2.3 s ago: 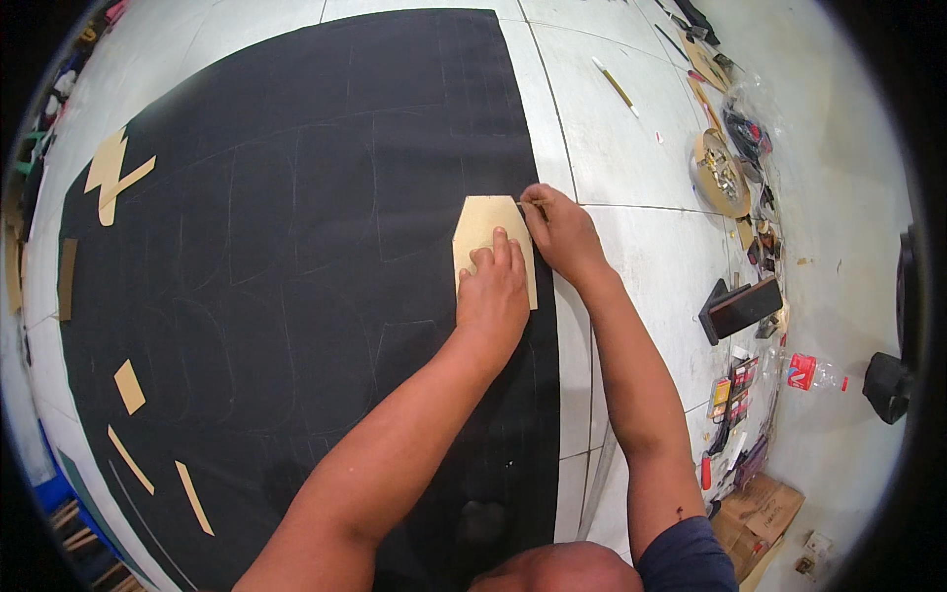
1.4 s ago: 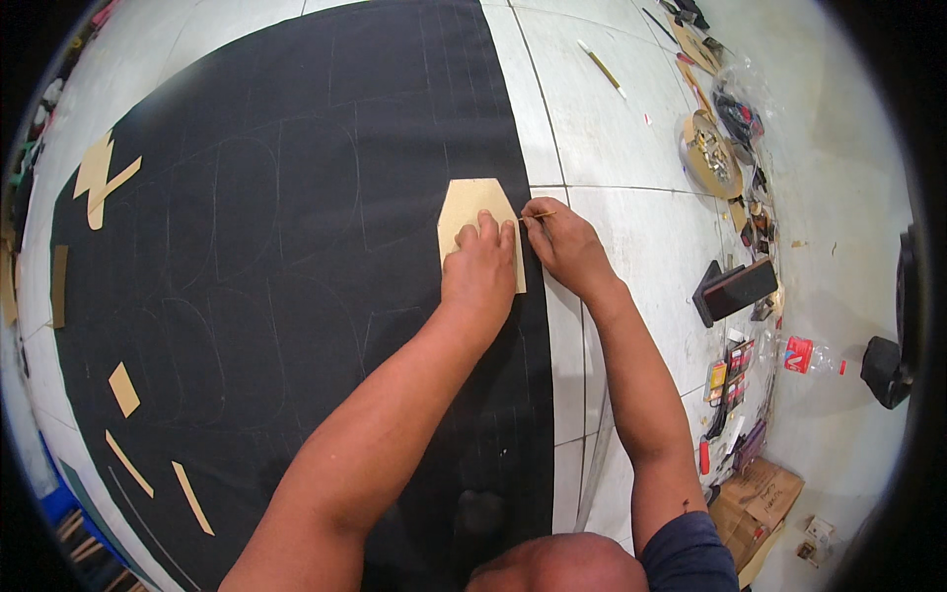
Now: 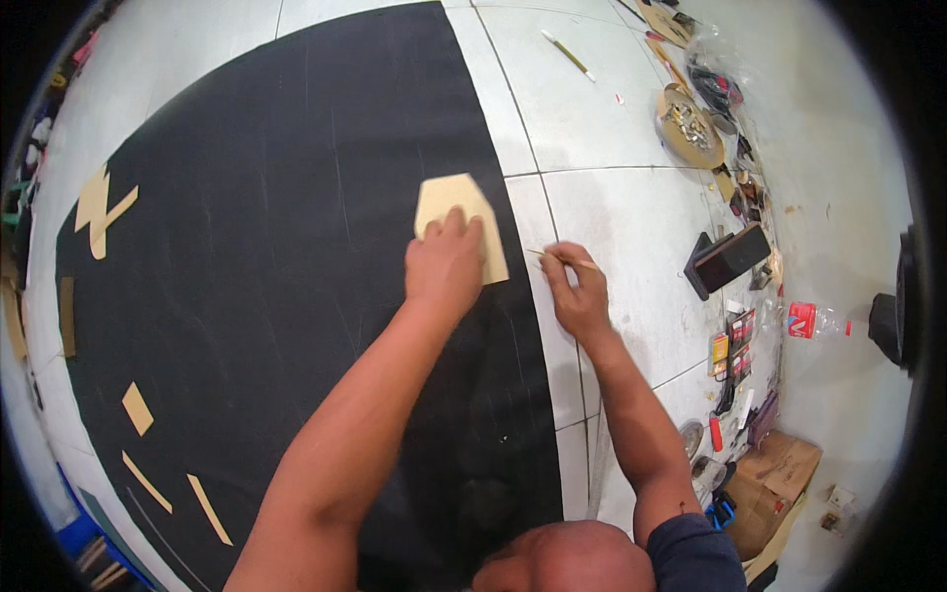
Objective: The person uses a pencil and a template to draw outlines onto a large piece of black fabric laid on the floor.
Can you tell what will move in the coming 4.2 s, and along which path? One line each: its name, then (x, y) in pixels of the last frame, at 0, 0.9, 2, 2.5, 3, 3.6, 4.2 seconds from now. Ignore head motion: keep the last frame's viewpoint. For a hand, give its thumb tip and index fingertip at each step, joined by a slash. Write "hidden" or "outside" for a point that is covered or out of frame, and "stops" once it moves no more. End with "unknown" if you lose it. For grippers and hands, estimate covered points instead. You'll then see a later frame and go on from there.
tan six-sided cardboard template: (459, 225) (298, 398) hidden hidden hidden hidden hidden
thin yellow pencil: (570, 260) (453, 503) hidden hidden hidden hidden hidden
left hand: (477, 260)/(474, 218) (287, 396)/(233, 381) unknown
right hand: (546, 262)/(545, 253) (441, 514)/(437, 505) outside outside outside unknown

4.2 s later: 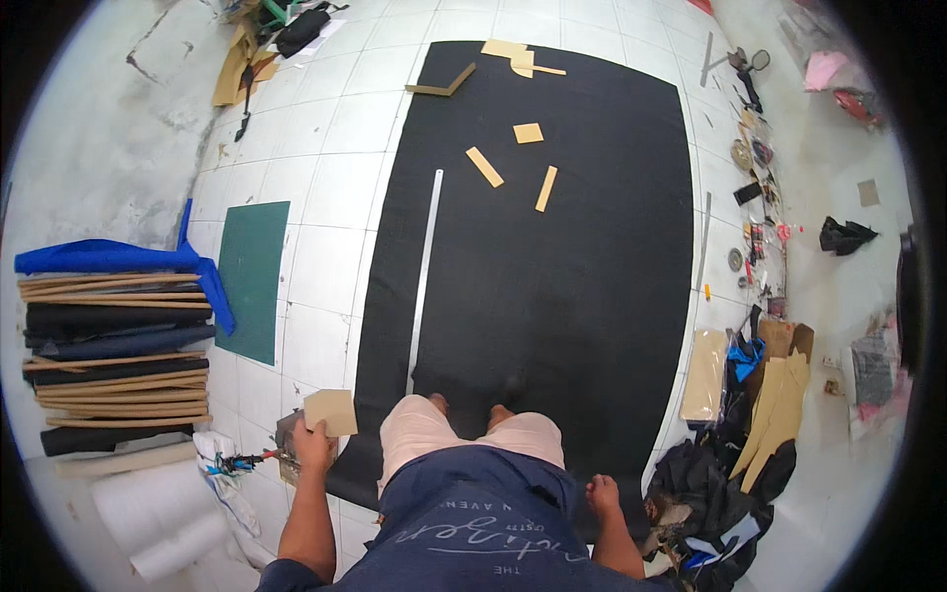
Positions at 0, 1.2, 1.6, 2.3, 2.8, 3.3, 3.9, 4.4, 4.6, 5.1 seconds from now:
tan six-sided cardboard template: (330, 411) (267, 418) (261, 417) (328, 357) (423, 397) (396, 359) (379, 307) stops
thin yellow pencil: hidden hidden hidden hidden hidden (429, 353) (405, 311) stops
left hand: (319, 422)/(313, 420) (252, 425)/(251, 422) (248, 421)/(247, 417) (307, 381)/(314, 372) (361, 458)/(363, 449) (336, 433)/(338, 434) (355, 305)/(354, 300) (371, 307)/(372, 297) stops
right hand: (595, 475)/(591, 479) (473, 396)/(479, 401) (422, 382)/(429, 387) (359, 397)/(374, 408) (427, 409)/(439, 419) (408, 359)/(418, 364) (394, 315)/(400, 313) stops

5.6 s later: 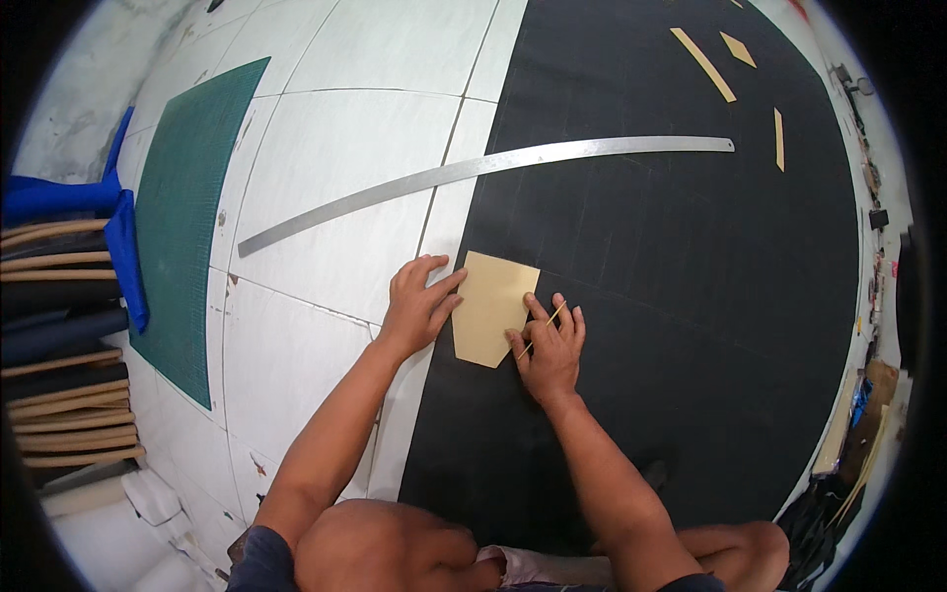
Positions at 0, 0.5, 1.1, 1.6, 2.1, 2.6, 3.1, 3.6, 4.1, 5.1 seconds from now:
thin yellow pencil: (542, 329) (539, 331) (535, 330) (538, 330) (536, 332) (548, 321) (580, 287) (505, 250) (513, 262) (503, 247)
left hand: (454, 300)/(462, 275) (453, 294)/(462, 272) (450, 296)/(459, 272) (452, 296)/(460, 272) (450, 295)/(459, 271) (516, 356)/(514, 318) (521, 360)/(510, 318) (524, 365)/(510, 310) (524, 369)/(510, 311) (529, 363)/(520, 312)
right hand: (512, 334)/(528, 335) (511, 333)/(529, 333) (506, 335)/(524, 336) (509, 333)/(526, 333) (508, 334)/(527, 335) (520, 332)/(531, 332) (571, 282)/(561, 269) (492, 252)/(492, 244) (506, 264)/(507, 254) (485, 251)/(488, 245)

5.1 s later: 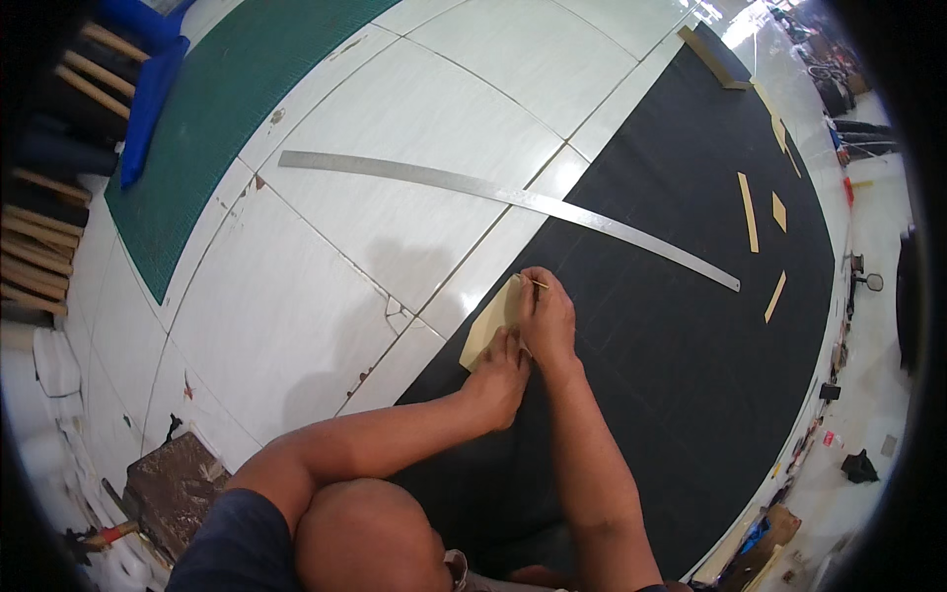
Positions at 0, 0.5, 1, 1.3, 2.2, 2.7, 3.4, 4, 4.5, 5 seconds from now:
thin yellow pencil: (539, 284) (516, 298) (502, 312) (513, 294) (478, 345) (475, 342) (484, 328) (507, 397) (477, 379) (483, 384)
left hand: (507, 393)/(519, 345) (511, 389)/(513, 362) (511, 398)/(511, 378) (508, 392)/(514, 358) (531, 407)/(523, 363) (531, 407)/(523, 360) (532, 408)/(520, 363) (480, 349)/(511, 344) (469, 349)/(510, 345) (470, 354)/(510, 344)
right hand: (523, 280)/(524, 276) (500, 303)/(503, 297) (488, 316)/(492, 312) (500, 296)/(503, 294) (474, 353)/(473, 349) (470, 351)/(471, 348) (478, 333)/(478, 327) (498, 393)/(496, 385) (467, 377)/(468, 368) (478, 385)/(480, 375)

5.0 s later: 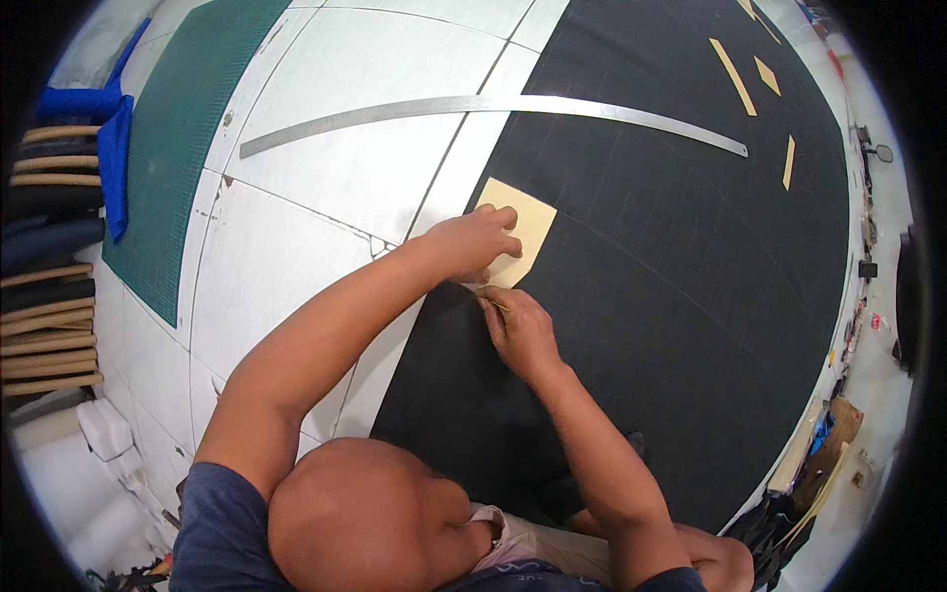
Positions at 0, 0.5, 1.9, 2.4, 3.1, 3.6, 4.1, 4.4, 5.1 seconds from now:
tan six-sided cardboard template: (509, 235) (508, 234) (507, 234) (506, 234) (505, 235) (506, 236) (502, 237) (498, 237) (561, 274)
thin yellow pencil: (494, 302) (520, 307) (547, 269) (521, 287) (551, 266) (567, 207) (559, 212) (595, 273) (582, 301)
left hand: (476, 276)/(515, 255) (485, 282)/(516, 252) (486, 284)/(518, 241) (487, 282)/(516, 240) (485, 286)/(517, 241) (486, 286)/(518, 240) (484, 288)/(516, 241) (488, 290)/(512, 239) (522, 242)/(531, 222)
right hand: (488, 304)/(488, 293) (510, 311)/(510, 300) (540, 268)/(545, 266) (518, 288)/(522, 283) (546, 267)/(548, 263) (562, 210)/(565, 207) (556, 221)/(560, 214) (579, 274)/(579, 263) (553, 308)/(571, 290)

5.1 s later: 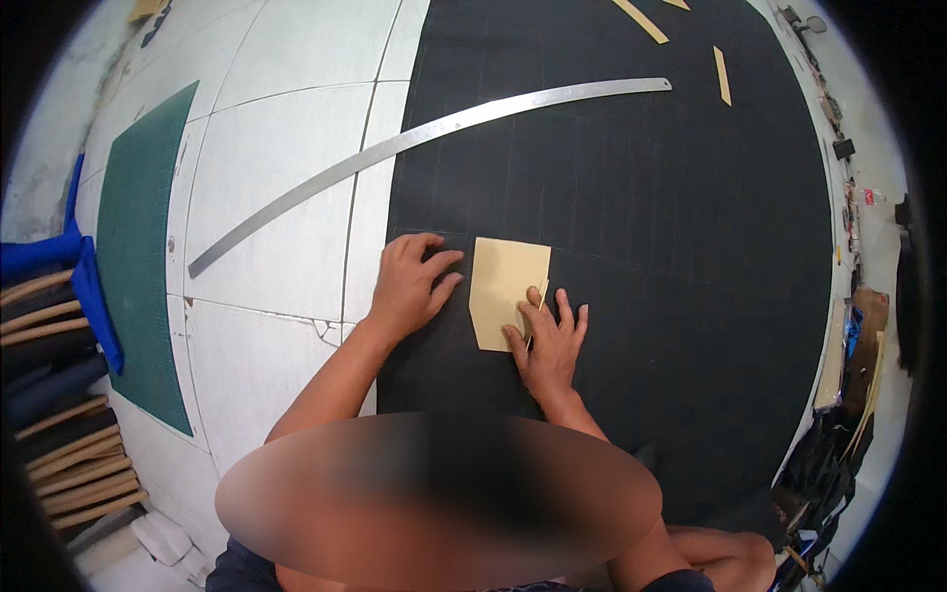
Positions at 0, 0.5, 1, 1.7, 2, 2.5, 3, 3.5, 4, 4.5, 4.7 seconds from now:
thin yellow pencil: (537, 312) (533, 315) (538, 313) (542, 311) (539, 311) (538, 304) (542, 303) (515, 351) (511, 349) (491, 330) hidden
left hand: (453, 278)/(455, 256) (466, 290)/(472, 256) (464, 292)/(470, 255) (466, 288)/(470, 254) (464, 289)/(471, 253) (463, 291)/(468, 254) (493, 292)/(503, 284) (488, 291)/(505, 278) stops
right hand: (510, 328)/(523, 305) (504, 330)/(518, 306) (513, 325)/(525, 301) (515, 325)/(526, 299) (513, 326)/(525, 301) (510, 326)/(522, 302) (515, 325)/(527, 299) (515, 345)/(510, 334) (494, 353)/(494, 342) (490, 336)/(488, 324) (487, 323)/(483, 310)

